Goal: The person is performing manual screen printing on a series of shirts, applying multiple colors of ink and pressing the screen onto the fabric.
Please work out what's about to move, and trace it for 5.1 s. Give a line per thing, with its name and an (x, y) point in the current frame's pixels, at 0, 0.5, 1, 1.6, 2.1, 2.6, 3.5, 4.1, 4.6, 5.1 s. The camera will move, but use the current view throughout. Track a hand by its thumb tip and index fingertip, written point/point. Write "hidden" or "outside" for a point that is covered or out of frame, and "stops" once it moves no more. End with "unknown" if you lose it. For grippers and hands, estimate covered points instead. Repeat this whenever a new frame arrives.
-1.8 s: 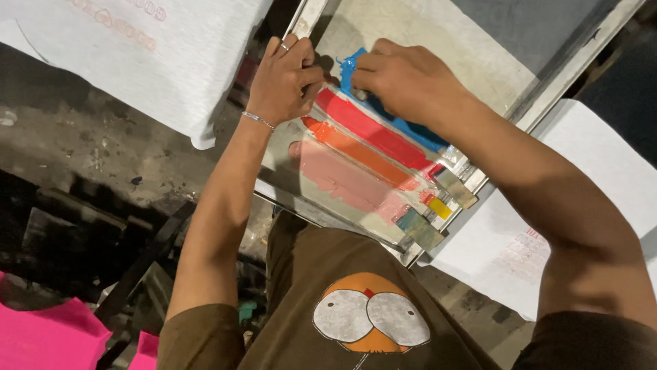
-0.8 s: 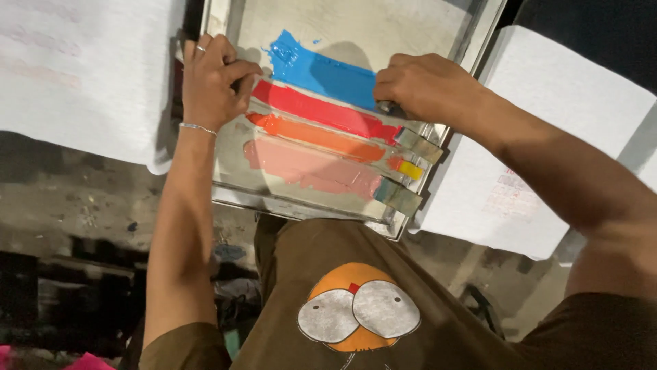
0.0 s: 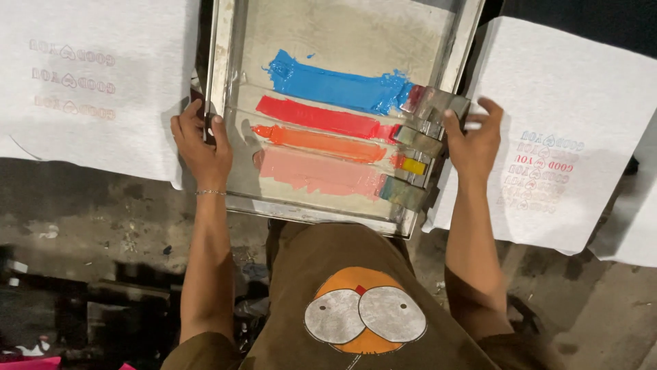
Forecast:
metal screen printing frame: (341, 77) (325, 78) (314, 72) (297, 73) (266, 86) (258, 89) (279, 83) (282, 81) (290, 79) (302, 82)
narrow beige-green squeegee: (418, 140) (413, 140) (422, 137) (377, 128) (281, 108) (283, 106) (340, 125) (349, 128) (285, 113) (352, 128)
left hand: (216, 115)/(201, 102) (210, 113)/(190, 101) (206, 107)/(184, 94) (194, 109)/(175, 97) (181, 122)/(164, 110) (186, 122)/(166, 113) (189, 118)/(170, 110) (192, 117)/(173, 107) (193, 117)/(174, 106) (196, 118)/(179, 107)
right hand: (447, 114)/(482, 101) (406, 149)/(430, 139) (404, 137)/(416, 134) (357, 130)/(358, 136) (260, 120)/(247, 115) (265, 103)/(255, 108) (323, 126)/(313, 126) (341, 128)/(333, 135) (278, 105)/(277, 115) (360, 118)/(346, 131)

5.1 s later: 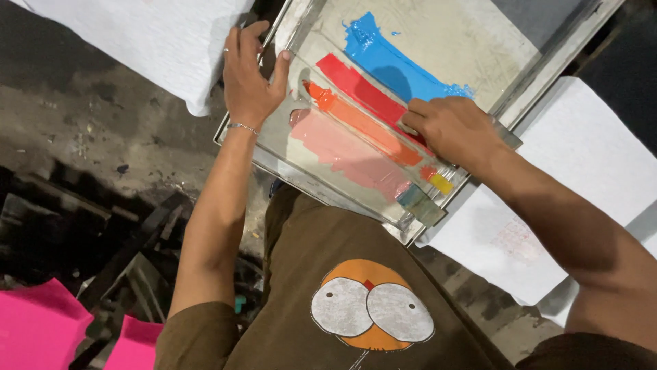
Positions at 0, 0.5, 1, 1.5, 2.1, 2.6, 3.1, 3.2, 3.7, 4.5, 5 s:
metal screen printing frame: (416, 62) (431, 67) (435, 69) (430, 69) (398, 60) (357, 72) (382, 73) (384, 70) (373, 73) (384, 69) (382, 70)
narrow beige-green squeegee: (411, 125) (456, 145) (465, 161) stops
small yellow squeegee: (439, 182) (439, 182) (439, 182) (440, 179) (374, 138) (321, 102) (387, 148) (398, 159) (328, 107) (371, 140) (347, 123)
left hand: (284, 50)/(266, 28) (294, 51)/(278, 26) (304, 49)/(286, 26) (298, 46)/(279, 23) (272, 49)/(253, 24) (257, 56)/(235, 45) (267, 57)/(248, 50) (268, 56)/(247, 46) (264, 59)/(244, 51) (264, 56)/(247, 54) (271, 56)/(248, 45)
right hand: (439, 121)/(421, 129) (461, 158)/(467, 143) (473, 163)/(495, 165) (453, 186)/(464, 194) (369, 140)/(377, 128) (314, 103)/(310, 111) (381, 150)/(382, 157) (399, 159)/(388, 163) (325, 105)/(322, 111) (365, 144)/(363, 143) (352, 124)/(348, 129)

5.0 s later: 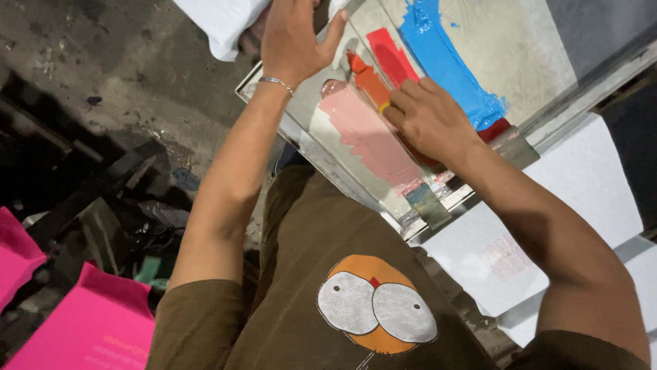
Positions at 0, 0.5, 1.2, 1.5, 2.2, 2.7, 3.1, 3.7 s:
metal screen printing frame: (462, 60) (469, 60) (466, 58) (472, 67) (497, 76) (497, 71) (490, 76) (491, 67)
small yellow squeegee: (385, 108) (432, 159) (389, 99) (426, 142) (470, 182) (471, 182) (463, 181) (463, 181)
left hand: (343, 10)/outside (346, 9)/outside (345, 10)/outside (349, 12)/outside (379, 6)/outside (385, 6)/outside (371, 5)/outside (367, 2)/outside
right hand: (402, 110)/(395, 114) (439, 159)/(434, 164) (406, 96)/(401, 106) (443, 140)/(435, 148) (480, 195)/(491, 188) (484, 196)/(495, 200) (447, 202)/(457, 198) (443, 193)/(446, 193)

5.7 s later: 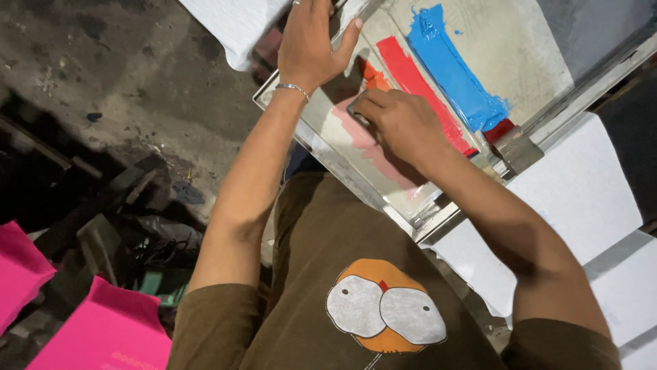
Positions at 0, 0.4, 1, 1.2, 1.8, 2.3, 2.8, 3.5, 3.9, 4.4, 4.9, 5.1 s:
metal screen printing frame: (467, 64) (474, 65) (477, 67) (472, 64) (491, 76) (511, 76) (540, 24) (542, 19) (531, 36) (527, 47) (492, 1) outside
grey-green squeegee with teal blade: (359, 112) (409, 162) (362, 117) (366, 123) (427, 183) (464, 216) (478, 206) (460, 191) (455, 198) (443, 198) (435, 164) (373, 73)
left hand: (358, 17)/(341, 2) (362, 17)/outside (362, 19)/outside (363, 19)/outside (371, 20)/outside (372, 15)/(344, 23) outside outside outside outside outside outside
right hand: (380, 115)/(361, 111) (432, 179)/(407, 163) (383, 122)/(367, 117) (387, 128)/(369, 119) (442, 189)/(424, 179) (462, 214)/(472, 214) (483, 206)/(494, 207) (463, 192)/(470, 190) (455, 201)/(461, 200) (445, 201)/(451, 198) (431, 163)/(449, 161) (365, 85)/(381, 67)

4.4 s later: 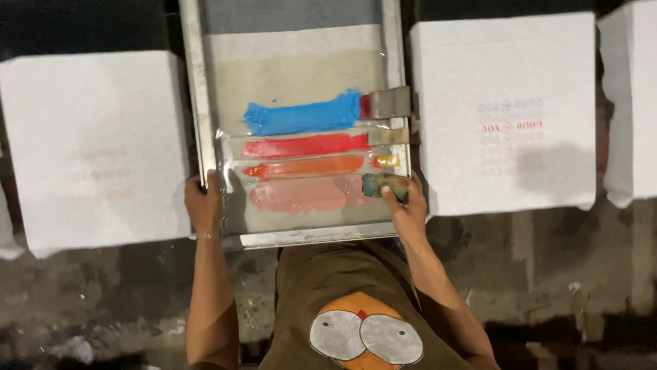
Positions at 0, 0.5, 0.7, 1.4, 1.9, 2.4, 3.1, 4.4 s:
metal screen printing frame: (303, 101) (277, 108) (258, 124) (242, 155) (249, 148) (263, 134) (261, 136) (266, 130)
grey-green squeegee with teal blade: (386, 186) (372, 191) (308, 188) (295, 204) (279, 195) (343, 191) (294, 192) (329, 190)
left hand: (211, 171)/(207, 181) (189, 170)/(184, 178) (179, 179)/(179, 185) (176, 192)/(177, 201) (180, 189)/(179, 197) (188, 182)/(182, 187) (186, 183)/(183, 191) (187, 178)/(184, 189)
right hand: (387, 187)/(394, 178) (328, 194)/(335, 181) (258, 209)/(255, 197) (248, 237)/(239, 241) (238, 217)/(228, 227) (307, 210)/(292, 219) (258, 214)/(248, 220) (304, 198)/(289, 211)

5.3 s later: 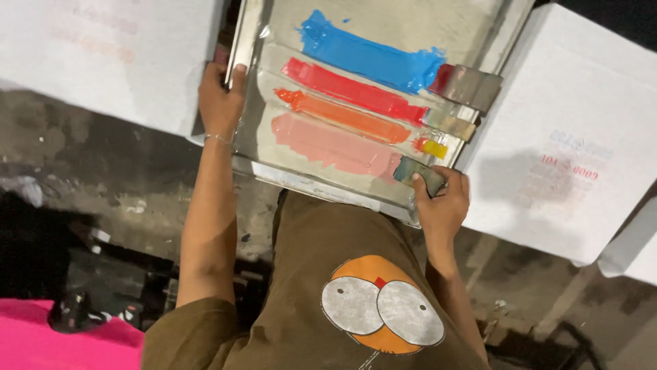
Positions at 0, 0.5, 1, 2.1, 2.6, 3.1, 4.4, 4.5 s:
metal screen printing frame: (378, 49) (374, 38) (322, 40) (326, 48) (335, 53) (323, 49) (323, 52) (329, 51)
small yellow squeegee: (433, 148) (432, 148) (384, 126) (337, 117) (389, 136) (297, 103) (314, 110) (326, 115)
left hand: (240, 67)/(232, 77) (239, 55)/(228, 66) (204, 63)/(196, 70) (210, 72)/(202, 79) stops
right hand: (418, 177)/(434, 171) (434, 143)/(445, 133) (337, 125)/(337, 117) (306, 117)/(311, 124) (373, 137)/(363, 145) (271, 104)/(269, 110) (286, 105)/(292, 113) (302, 109)/(307, 119)

